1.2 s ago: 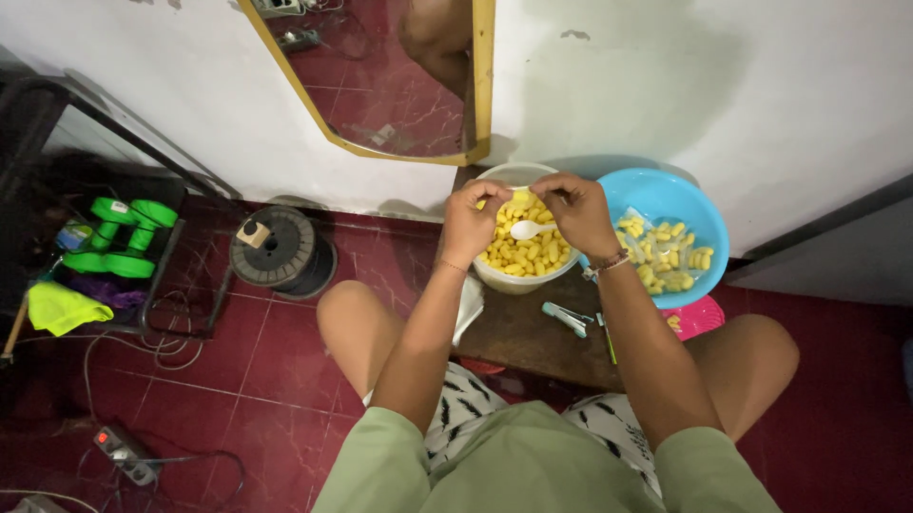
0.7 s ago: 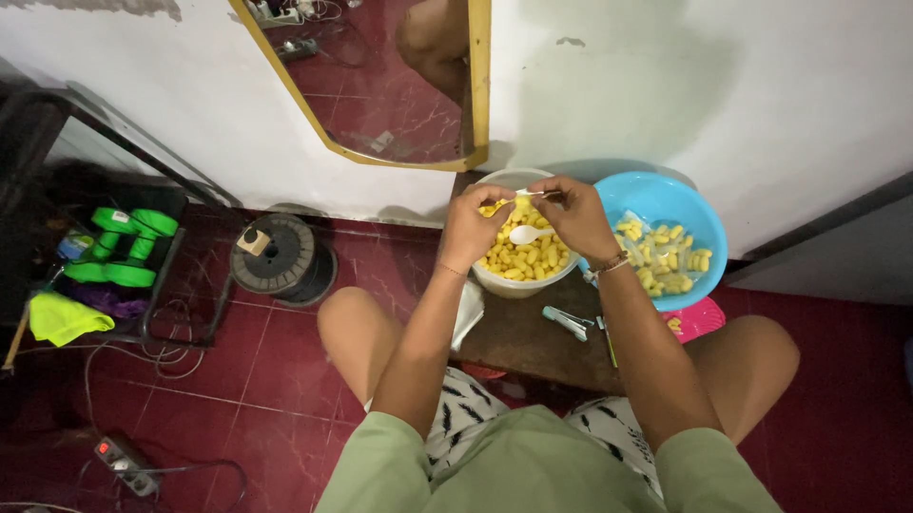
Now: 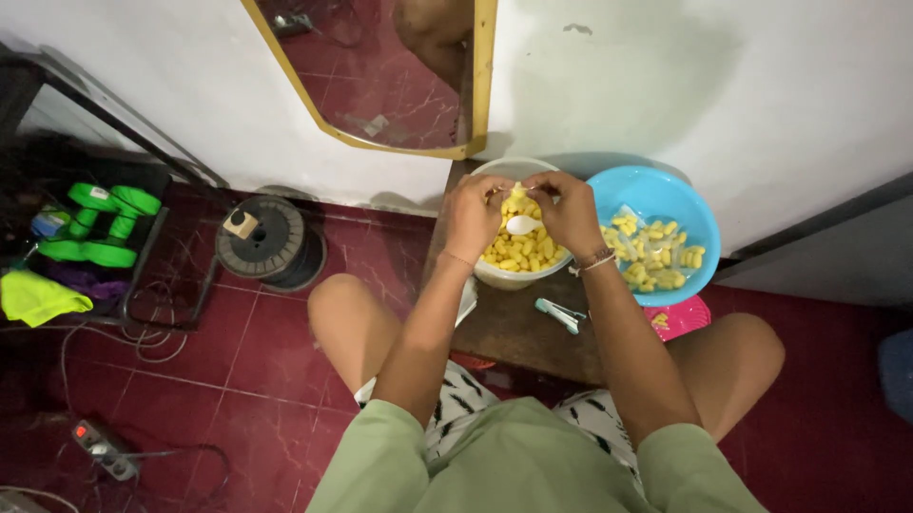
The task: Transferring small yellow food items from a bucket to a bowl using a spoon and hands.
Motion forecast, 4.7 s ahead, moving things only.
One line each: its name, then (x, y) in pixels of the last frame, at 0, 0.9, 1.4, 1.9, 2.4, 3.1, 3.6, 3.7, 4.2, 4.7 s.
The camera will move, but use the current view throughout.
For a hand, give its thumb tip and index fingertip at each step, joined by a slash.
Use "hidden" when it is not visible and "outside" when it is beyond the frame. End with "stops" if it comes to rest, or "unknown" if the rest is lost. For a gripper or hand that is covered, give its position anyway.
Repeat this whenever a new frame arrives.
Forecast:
teal and white stapler: (559, 315) (559, 315) (559, 315) (559, 315) (559, 315) (559, 315) (553, 309) (553, 308) (604, 229) (541, 177)
left hand: (506, 192)/(513, 187) (516, 195)/(518, 190) (525, 199)/(521, 197) (529, 202)/(522, 190) (522, 199)/(518, 196) (521, 198)/(517, 196) (523, 197)/(518, 195) (523, 197)/(519, 195) (524, 202)/(522, 198) (515, 188)/(514, 185)
right hand: (529, 191)/(527, 183) (536, 191)/(535, 178) (526, 196)/(532, 182) (527, 195)/(529, 187) (527, 194)/(526, 190) (557, 288)/(558, 289) (550, 315)/(558, 302) (551, 311)/(560, 306) (597, 219)/(581, 234) (525, 189)/(531, 178)

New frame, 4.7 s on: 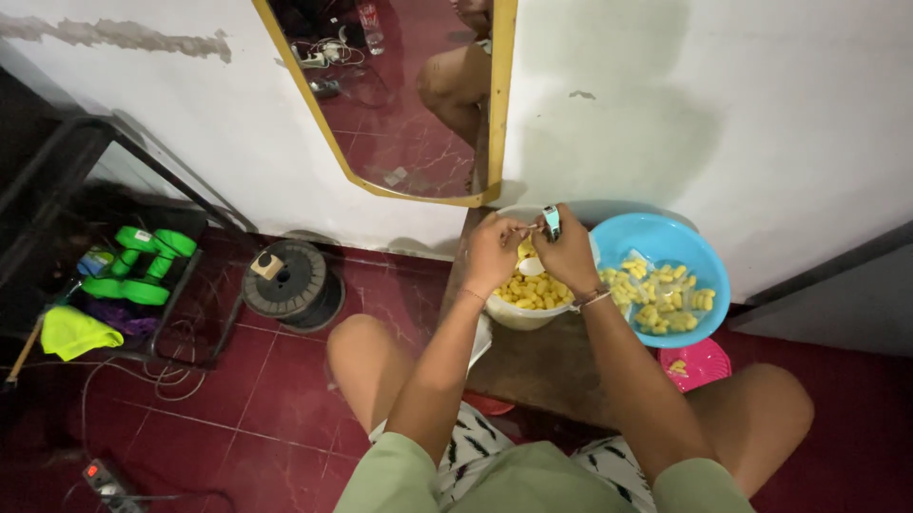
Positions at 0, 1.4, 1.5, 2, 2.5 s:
teal and white stapler: (551, 222) (549, 204) (549, 205) (547, 211) (546, 213)
right hand: (536, 233)/(541, 223) (550, 180)/(541, 207) (551, 181)/(539, 210) (560, 182)/(539, 210) (561, 184)/(542, 215)

